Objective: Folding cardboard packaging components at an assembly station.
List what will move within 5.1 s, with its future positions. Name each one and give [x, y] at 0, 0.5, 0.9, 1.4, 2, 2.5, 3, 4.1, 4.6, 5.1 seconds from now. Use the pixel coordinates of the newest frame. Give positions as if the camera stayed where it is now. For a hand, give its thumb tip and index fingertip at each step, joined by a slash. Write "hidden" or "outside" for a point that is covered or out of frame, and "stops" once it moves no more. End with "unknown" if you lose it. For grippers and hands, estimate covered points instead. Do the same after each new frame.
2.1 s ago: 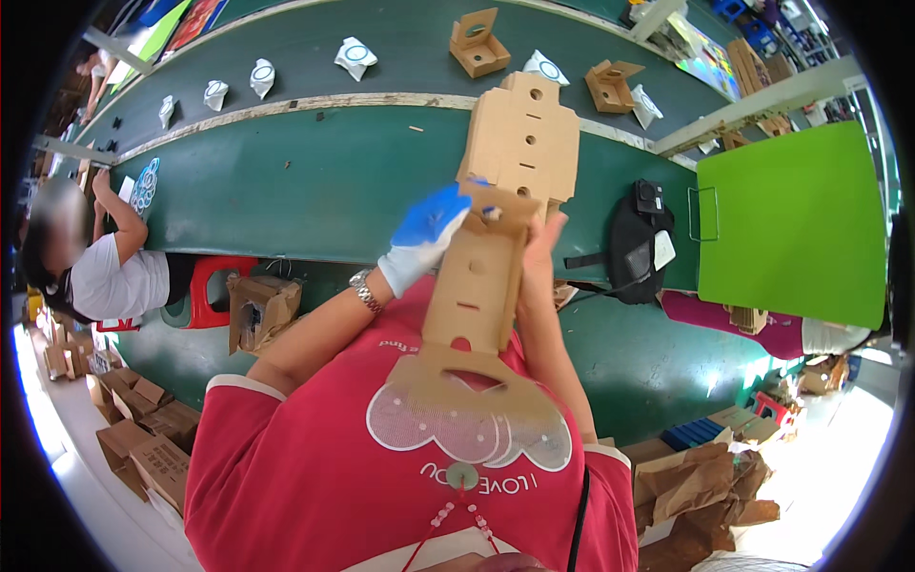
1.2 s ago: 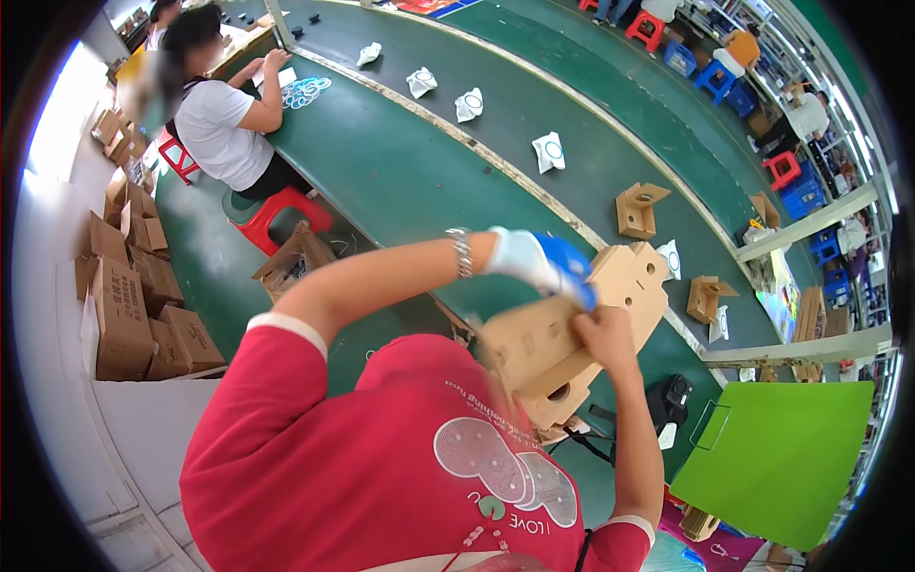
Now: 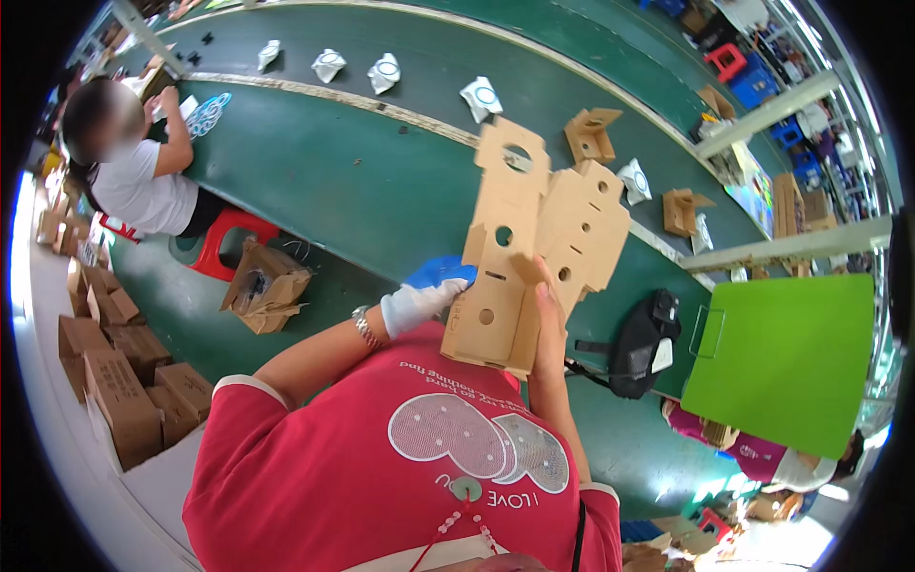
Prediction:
brown cardboard insert box: [497, 279] [477, 277] [489, 332] [520, 298] [597, 276] [564, 282] [536, 317] [543, 285] [517, 97] [520, 107]
left hand: [467, 277]/[485, 255] [454, 248]/[446, 216] [448, 272]/[468, 259] [513, 232]/[516, 226] [581, 317]/[609, 251] [559, 319]/[564, 256] [527, 305]/[548, 276] [523, 284]/[522, 262] [498, 104]/[496, 108] [492, 178]/[472, 166]
right hand: [543, 284]/[521, 265] [509, 248]/[515, 242] [511, 303]/[503, 290] [550, 281]/[544, 281] [569, 289]/[578, 289] [559, 287]/[573, 291] [542, 297]/[550, 296] [562, 281]/[575, 273] [557, 332]/[593, 325] [551, 349]/[574, 337]

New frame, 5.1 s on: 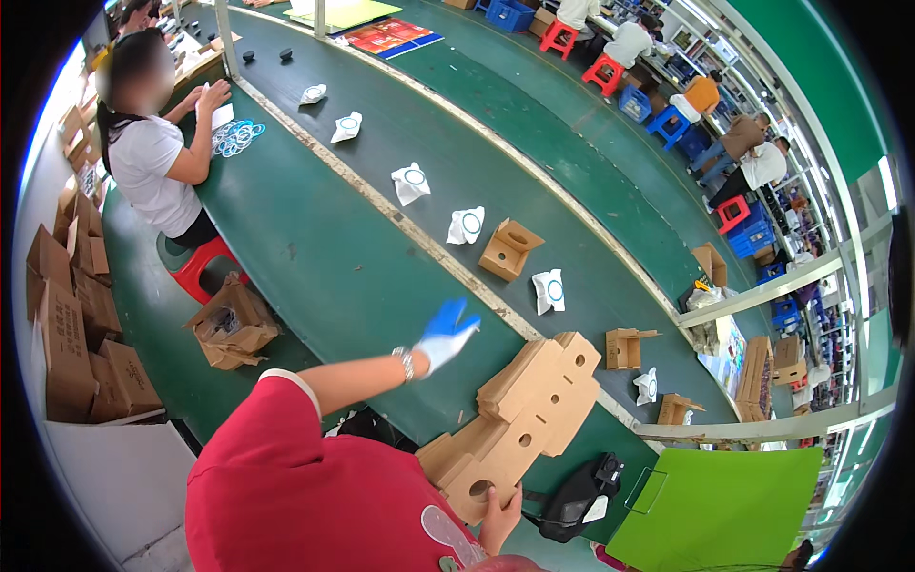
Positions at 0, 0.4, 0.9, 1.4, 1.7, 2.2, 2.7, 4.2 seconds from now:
brown cardboard insert box: [532, 419] [573, 425] [521, 408] [482, 429] [457, 455] [449, 478] [457, 495] [516, 416]
left hand: [477, 327]/[462, 305] [504, 458]/[486, 430] [487, 400]/[503, 403] [461, 400]/[472, 381] [445, 423]/[464, 379] [472, 411]/[479, 389] [473, 438]/[474, 430] [470, 473]/[504, 410]
right hand: [489, 491]/[514, 483] [503, 472]/[516, 470] [535, 442]/[512, 460] [556, 403]/[537, 379] [484, 441]/[515, 396] [512, 445]/[501, 434] [496, 460]/[486, 448] [504, 435]/[504, 429]

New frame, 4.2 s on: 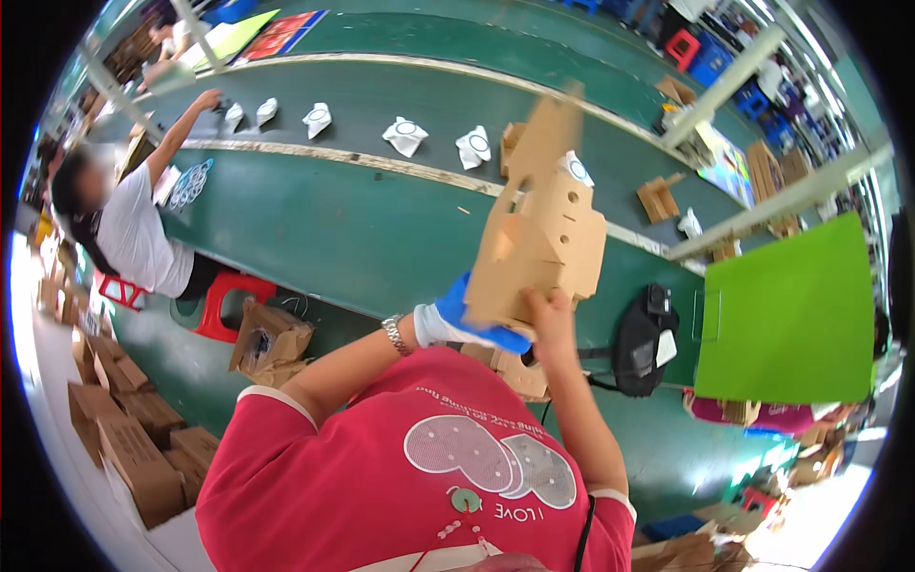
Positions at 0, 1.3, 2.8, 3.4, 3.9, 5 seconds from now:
brown cardboard insert box: [522, 250] [487, 302] [544, 308] [549, 317] [520, 332] [535, 336]
left hand: [512, 333]/[510, 253] [465, 296]/[465, 271] [541, 341]/[544, 266] [547, 347]/[551, 281] [504, 328]/[529, 287] [525, 312]/[526, 302]
right hand: [528, 285]/[529, 283] [523, 292]/[506, 295] [554, 312]/[565, 312] [552, 314]/[567, 311] [529, 317]/[534, 307] [548, 325]/[559, 313]

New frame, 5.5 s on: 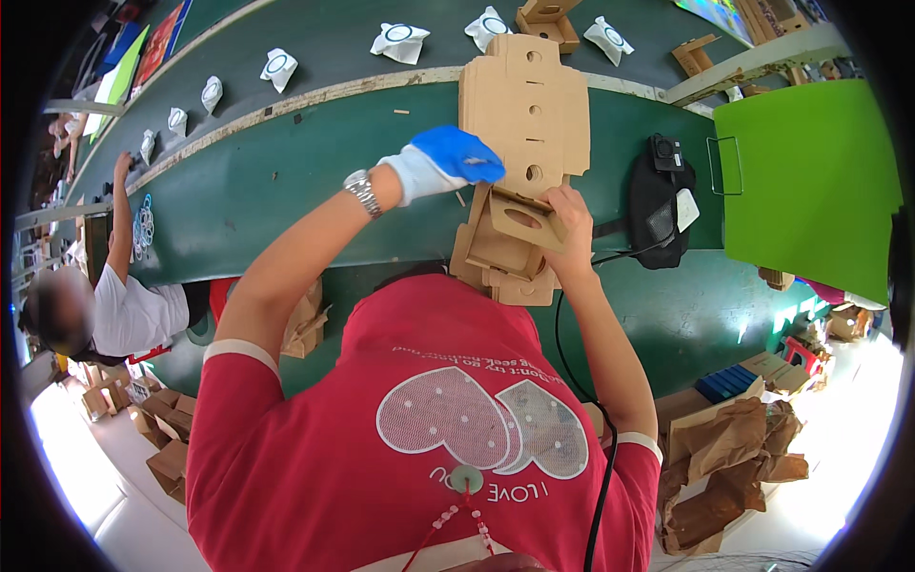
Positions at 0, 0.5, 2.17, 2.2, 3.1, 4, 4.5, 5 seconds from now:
brown cardboard insert box: [515, 229] [555, 237] [400, 25] stops
brown cardboard insert box: [529, 129] [529, 129] [530, 152] [529, 151] [518, 154] [494, 221] [516, 253] [527, 297]
left hand: [498, 177]/[493, 168] [499, 197]/[482, 195] [356, 68]/[351, 75] [369, 92]/[366, 96] [524, 234]/[533, 251] [449, 215]/[414, 173] [504, 257]/[454, 188] [509, 277]/[483, 204]
right hand: [534, 219]/[543, 205] [544, 217]/[542, 204] [540, 264]/[578, 243] [537, 263]/[573, 242] [563, 226]/[556, 265] [526, 230]/[523, 165] [579, 242]/[550, 173] [562, 255]/[546, 198]

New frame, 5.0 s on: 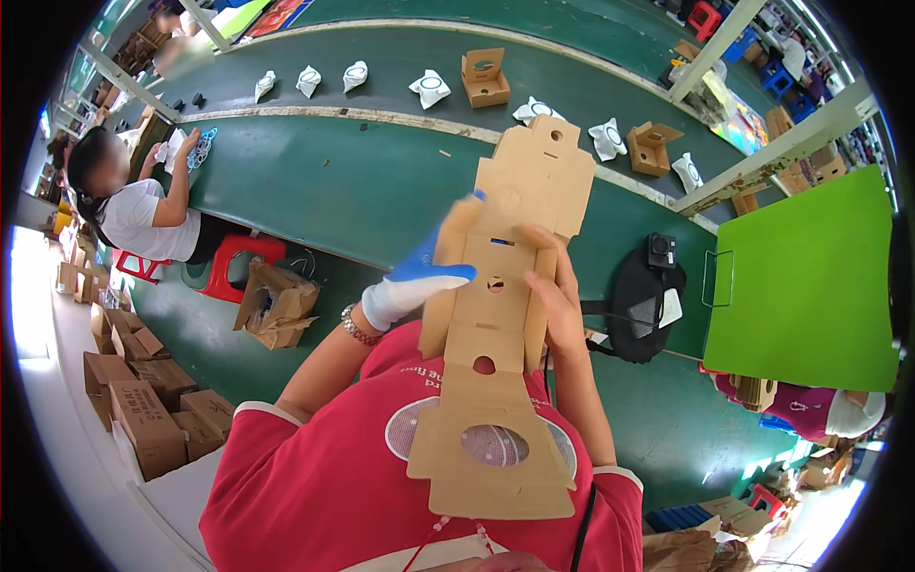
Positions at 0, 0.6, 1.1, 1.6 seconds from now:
brown cardboard insert box: [490, 315] [493, 328] [498, 346] [485, 335]
left hand: [478, 271]/[478, 210] [485, 253]/[481, 228] [498, 293]/[484, 277] [504, 256]/[507, 230]
right hand: [529, 274]/[530, 226] [560, 254]/[531, 245] [500, 295]/[508, 272] [518, 266]/[528, 261]

